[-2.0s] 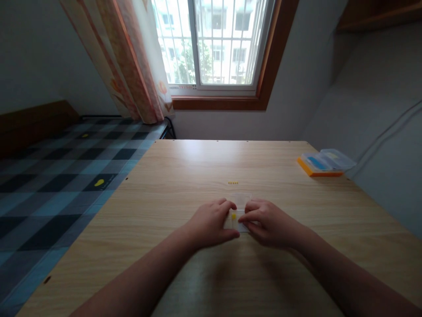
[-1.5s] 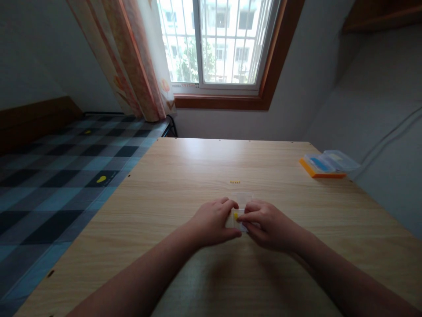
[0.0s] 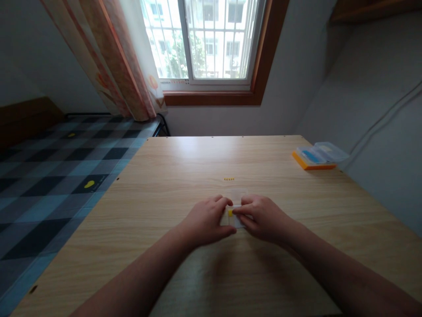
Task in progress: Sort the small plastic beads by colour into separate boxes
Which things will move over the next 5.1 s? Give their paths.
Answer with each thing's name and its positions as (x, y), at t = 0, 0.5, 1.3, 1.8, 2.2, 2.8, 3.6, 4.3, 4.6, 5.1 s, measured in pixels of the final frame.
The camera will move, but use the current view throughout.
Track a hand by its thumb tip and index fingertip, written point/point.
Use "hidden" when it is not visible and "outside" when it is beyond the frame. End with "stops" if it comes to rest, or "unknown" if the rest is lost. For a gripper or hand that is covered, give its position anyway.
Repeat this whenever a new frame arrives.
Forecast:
left hand: (233, 231)/(232, 209) (232, 231)/(231, 209) (232, 230)/(231, 209) (232, 231)/(231, 208) (231, 231)/(231, 208) (230, 229)/(231, 208) (230, 228)/(230, 203) (224, 237)/(227, 235) (227, 240)/(229, 238) (230, 237)/(232, 229)
right hand: (241, 217)/(237, 220) (243, 219)/(238, 223) (243, 220)/(239, 224) (253, 185)/(247, 185) (245, 207)/(239, 211) (242, 219)/(238, 222) (241, 218)/(242, 223) (237, 221)/(237, 223) stops

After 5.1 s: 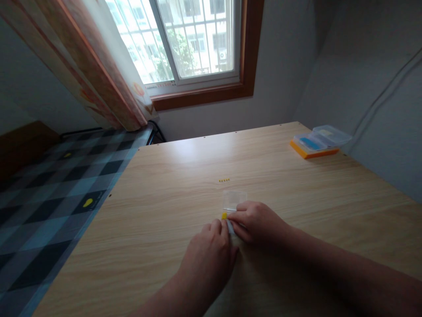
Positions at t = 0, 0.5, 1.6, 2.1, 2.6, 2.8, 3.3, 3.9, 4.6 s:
pair of small yellow beads: (221, 180) (221, 180) (221, 180) (221, 180) (221, 180) (220, 181) (221, 187) (231, 225) hidden
left hand: (230, 245)/(231, 235) (230, 245)/(231, 232) (228, 238)/(222, 211) (230, 242)/(224, 217) (230, 244)/(221, 222) stops
right hand: (234, 224)/(235, 227) (234, 224)/(238, 229) (235, 224)/(239, 229) (236, 226)/(236, 231) (223, 179)/(221, 179) (220, 181)/(220, 180) (221, 187)/(222, 190) (236, 224)/(231, 226) (234, 225)/(229, 231)

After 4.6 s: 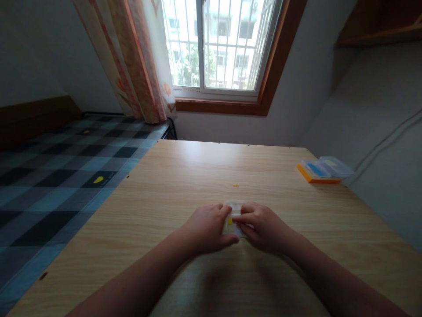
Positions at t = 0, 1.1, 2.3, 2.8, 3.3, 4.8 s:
right hand: (240, 225)/(234, 230) (240, 226)/(237, 232) (243, 227)/(237, 232) (241, 227)/(240, 233) (241, 227)/(240, 233) (235, 184)/(234, 186)

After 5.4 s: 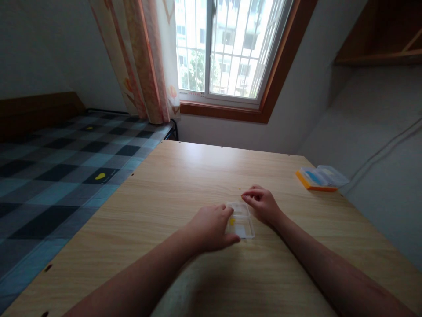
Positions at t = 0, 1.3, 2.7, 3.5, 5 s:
pair of small yellow beads: (242, 196) (238, 225) hidden hidden hidden
right hand: (243, 197)/(241, 198) (245, 227)/(238, 226) (244, 229)/(235, 224) (246, 227)/(238, 224) (241, 189)/(238, 189)

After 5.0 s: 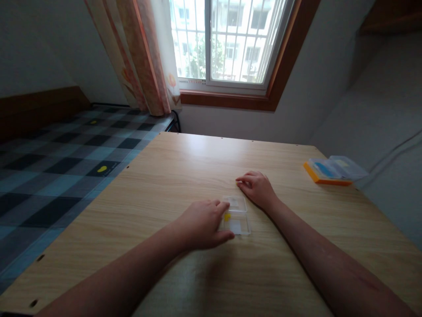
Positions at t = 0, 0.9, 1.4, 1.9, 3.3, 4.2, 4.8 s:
single small yellow bead: (237, 183) (232, 220) hidden hidden hidden hidden hidden
right hand: (239, 183)/(236, 183) (237, 224)/(234, 231) (244, 229)/(231, 230) (241, 227)/(230, 228) stops

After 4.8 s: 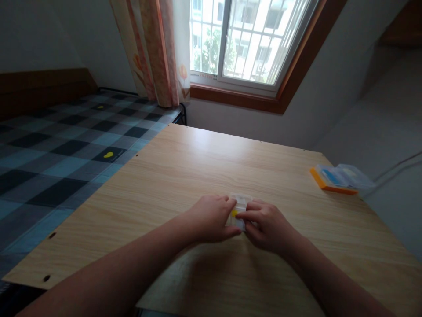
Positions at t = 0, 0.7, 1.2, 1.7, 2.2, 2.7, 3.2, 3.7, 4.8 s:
small clear plastic box with hinged lid: (239, 218) (239, 218) (238, 216) (238, 215) (238, 215) (238, 217) (242, 216) (241, 206) (236, 201)
left hand: (239, 231)/(234, 211) (239, 230)/(234, 210) (239, 228)/(234, 212) (239, 228)/(235, 212) (240, 228)/(234, 213) (238, 228)/(234, 211) (237, 227)/(235, 205) (236, 215)/(227, 210) (230, 197)/(221, 204)
right hand: (246, 223)/(237, 225) (247, 225)/(236, 225) (243, 227)/(242, 230) (242, 225)/(239, 228) (244, 227)/(241, 230) (244, 221)/(237, 221) (254, 193)/(247, 192) (253, 199)/(246, 198) (243, 215)/(240, 205)

